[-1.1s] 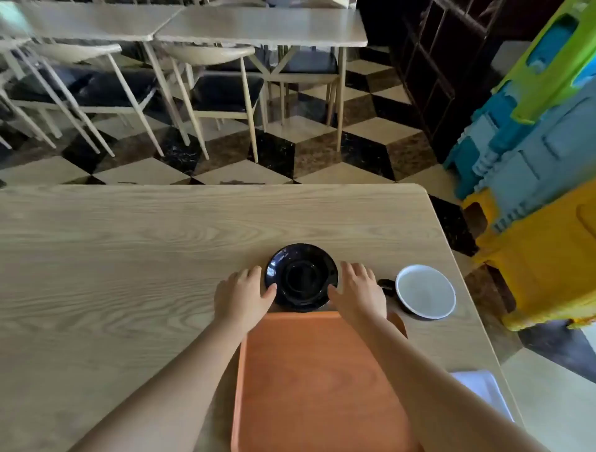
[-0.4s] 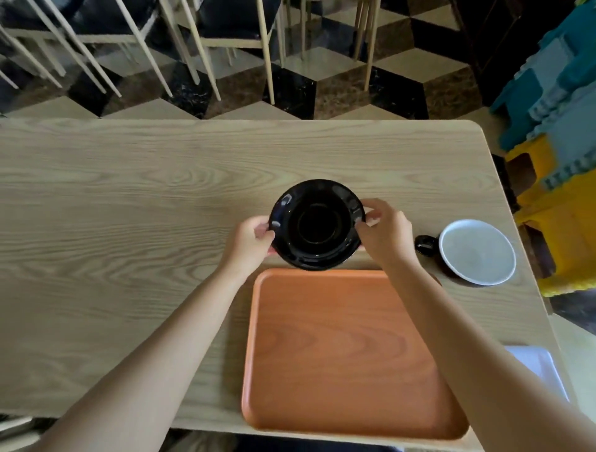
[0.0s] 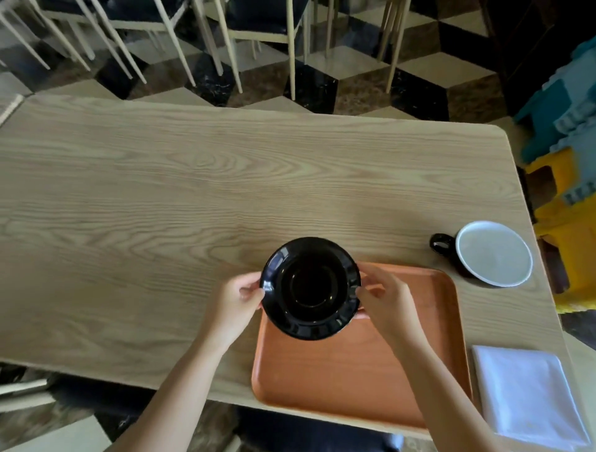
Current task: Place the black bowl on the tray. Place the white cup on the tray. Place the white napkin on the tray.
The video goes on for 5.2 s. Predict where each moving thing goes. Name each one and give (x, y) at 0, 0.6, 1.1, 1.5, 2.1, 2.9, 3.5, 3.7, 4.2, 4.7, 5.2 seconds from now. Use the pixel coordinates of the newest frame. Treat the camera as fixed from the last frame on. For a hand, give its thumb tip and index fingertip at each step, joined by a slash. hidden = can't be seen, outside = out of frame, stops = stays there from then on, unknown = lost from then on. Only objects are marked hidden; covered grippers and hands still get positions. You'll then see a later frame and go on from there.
black saucer-like bowl: (310, 288) (306, 297) (306, 297) (298, 291) stops
white cup with black handle: (492, 254) (492, 254) (492, 254) (492, 254) (495, 255) (438, 290) stops
folded white napkin: (528, 395) (528, 395) (528, 395) (528, 395) (528, 395) (528, 395) (528, 395) (528, 395) (528, 395) (535, 408) (487, 396)
left hand: (260, 292)/(282, 275) (261, 298)/(267, 278) (263, 291)/(260, 282) (434, 259)/(427, 226) (460, 255)/(444, 255) (400, 280)/(392, 287) (406, 279)/(396, 279) (407, 282)/(392, 271) (502, 408)/(507, 362) (486, 396)/(502, 350) (439, 392)/(436, 361)
right hand: (361, 290)/(349, 264) (356, 299)/(344, 274) (357, 302)/(355, 283) (509, 279)/(521, 256) (530, 275)/(529, 240) (475, 312)/(467, 271) (478, 301)/(470, 264) (476, 302)/(476, 269) (542, 406)/(563, 380) (579, 411)/(581, 413) (527, 404)/(532, 384)

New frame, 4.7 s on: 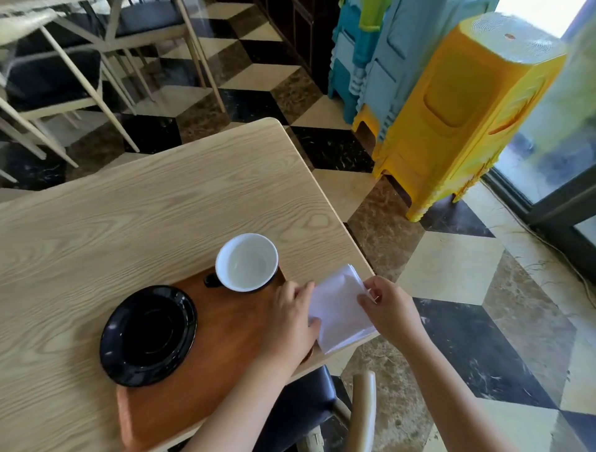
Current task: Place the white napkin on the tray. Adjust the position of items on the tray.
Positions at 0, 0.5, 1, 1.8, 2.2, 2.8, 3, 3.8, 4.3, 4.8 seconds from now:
black saucer-like bowl: (148, 336) (148, 336) (148, 336) (148, 336) (155, 332) (160, 351) (158, 354) (144, 356) stops
white cup with black handle: (247, 263) (247, 263) (247, 263) (247, 263) (247, 263) (247, 263) (247, 263) (247, 263) (244, 265) (222, 281)
folded white napkin: (340, 308) (288, 323) (266, 340) (259, 343) stops
left hand: (315, 320)/(311, 281) (264, 341)/(253, 320) (254, 369)/(252, 339) (230, 380)/(224, 343) (146, 408)/(148, 377) (162, 433)/(157, 394) (157, 435)/(155, 394) (201, 290)/(194, 268) (222, 272)/(215, 242) (193, 288)/(190, 266)
right hand: (361, 293)/(361, 293) (317, 311)/(315, 295) (301, 348)/(281, 325) (248, 347)/(248, 330) (206, 372)/(189, 346) (204, 383)/(192, 359) (202, 385)/(193, 360) (260, 263)/(258, 233) (271, 254)/(257, 229) (253, 265)/(233, 247)

